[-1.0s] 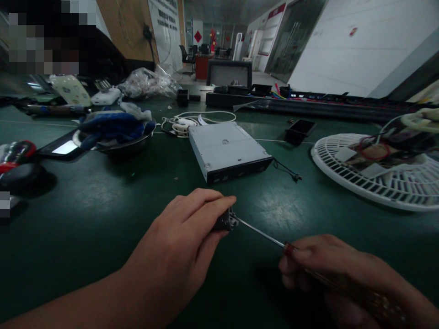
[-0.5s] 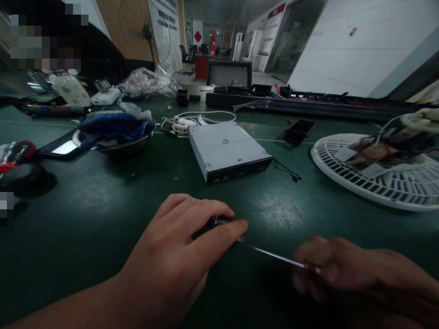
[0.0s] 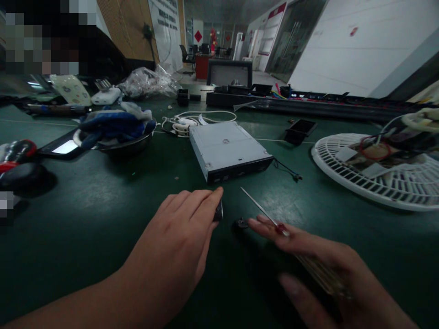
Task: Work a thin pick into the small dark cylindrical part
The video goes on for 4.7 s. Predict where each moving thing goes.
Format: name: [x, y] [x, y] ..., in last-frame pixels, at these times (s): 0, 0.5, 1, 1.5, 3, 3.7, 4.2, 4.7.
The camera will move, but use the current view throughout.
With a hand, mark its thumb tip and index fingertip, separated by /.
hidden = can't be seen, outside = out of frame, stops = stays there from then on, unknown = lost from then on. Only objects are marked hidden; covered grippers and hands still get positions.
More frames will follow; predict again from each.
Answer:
thin red-handled screwdriver pick: [285, 233] [266, 246] [278, 224] [326, 239] [205, 267] [216, 277] [224, 252] [226, 247]
dark cylindrical part: [216, 210] [219, 208] [218, 202] [187, 223] [184, 247] [166, 232] [163, 224] [164, 221]
small black end cap: [241, 225] [243, 250] [265, 243] hidden [187, 274] [176, 226] hidden hidden
left hand: [210, 220]/[227, 196] [217, 217]/[227, 192] [215, 210]/[221, 193] [190, 232]/[187, 216] [187, 253]/[181, 248] [170, 233]/[163, 239] [167, 225]/[160, 232] [170, 224]/[161, 229]
right hand: [281, 278]/[262, 247] [268, 280]/[251, 274] [272, 249]/[277, 256] [288, 248]/[306, 257] [193, 290]/[198, 289] [192, 282]/[194, 277] [208, 258]/[209, 238] [201, 272]/[220, 278]

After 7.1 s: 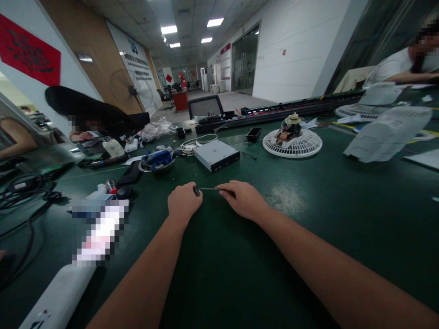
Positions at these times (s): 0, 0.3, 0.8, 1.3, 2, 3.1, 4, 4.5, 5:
dark cylindrical part: [196, 191] [201, 193] [201, 192] [201, 193] [200, 192] [203, 193] [199, 190] [205, 195] [206, 198]
small black end cap: [198, 190] [203, 193] [204, 192] [204, 192] [202, 191] [207, 193] hidden hidden [209, 196]
left hand: [197, 190]/[194, 195] [201, 192]/[199, 196] [203, 192]/[200, 195] [204, 192]/[201, 196] [203, 191]/[199, 195] [205, 192]/[201, 195] [201, 189]/[199, 194] [207, 193]/[204, 197] [211, 199]/[211, 196]
right hand: [222, 191]/[216, 189] [219, 192]/[216, 192] [219, 190]/[218, 190] [218, 191]/[218, 190] [216, 192]/[216, 191] [218, 189]/[217, 188] [220, 198]/[229, 199] [218, 189]/[216, 186] [212, 198]/[209, 194]

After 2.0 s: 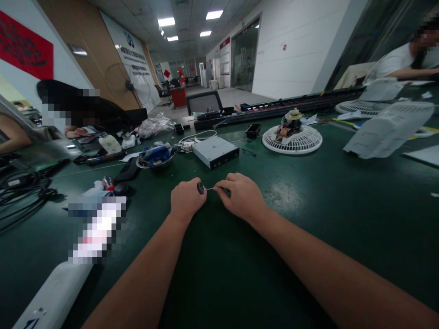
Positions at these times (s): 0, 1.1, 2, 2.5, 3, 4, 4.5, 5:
thin red-handled screwdriver pick: [219, 188] [221, 186] [228, 189] [220, 181] [216, 187] [214, 195] [209, 205] [207, 205]
dark cylindrical part: [200, 188] [203, 189] [198, 186] [205, 191] [206, 194] [190, 205] [186, 212] [189, 211]
small black end cap: [202, 187] [207, 189] hidden hidden [209, 192] [192, 207] [189, 211] [195, 213]
left hand: [202, 187]/[199, 192] [204, 188]/[201, 192] [201, 186]/[198, 191] [207, 190]/[204, 194] [210, 195]/[211, 192] [193, 204]/[189, 211] [190, 208]/[185, 215] [190, 209]/[185, 215]
right hand: [216, 188]/[216, 188] [218, 185]/[217, 185] [220, 194]/[229, 195] [218, 185]/[216, 182] [212, 194]/[209, 190] [216, 199]/[211, 197] [210, 208]/[208, 207] [207, 208]/[204, 207]

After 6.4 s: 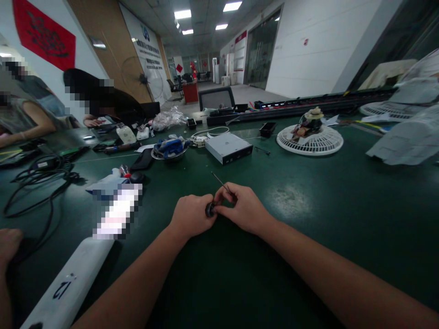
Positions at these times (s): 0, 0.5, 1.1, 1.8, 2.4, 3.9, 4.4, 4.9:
thin red-handled screwdriver pick: [226, 189] [224, 188] [223, 196] [223, 200] [222, 202] [228, 192] stops
dark cylindrical part: [209, 210] [212, 216] [197, 197] [201, 199] [200, 200] [199, 199] [208, 211] [212, 220]
small black end cap: [213, 208] [214, 215] [200, 196] [204, 199] [203, 200] hidden [211, 210] [215, 219]
left hand: [213, 210]/[210, 209] [215, 215]/[212, 215] [202, 193]/[198, 201] [203, 196]/[198, 202] [203, 197]/[198, 202] [202, 198]/[197, 203] [213, 209]/[210, 210] [215, 218]/[214, 217]
right hand: [217, 209]/[231, 203] [216, 215]/[225, 204] [223, 198]/[217, 195] [223, 202]/[220, 201] [222, 204]/[217, 202] [224, 209]/[233, 204] [217, 209]/[237, 208] [216, 218]/[233, 207]

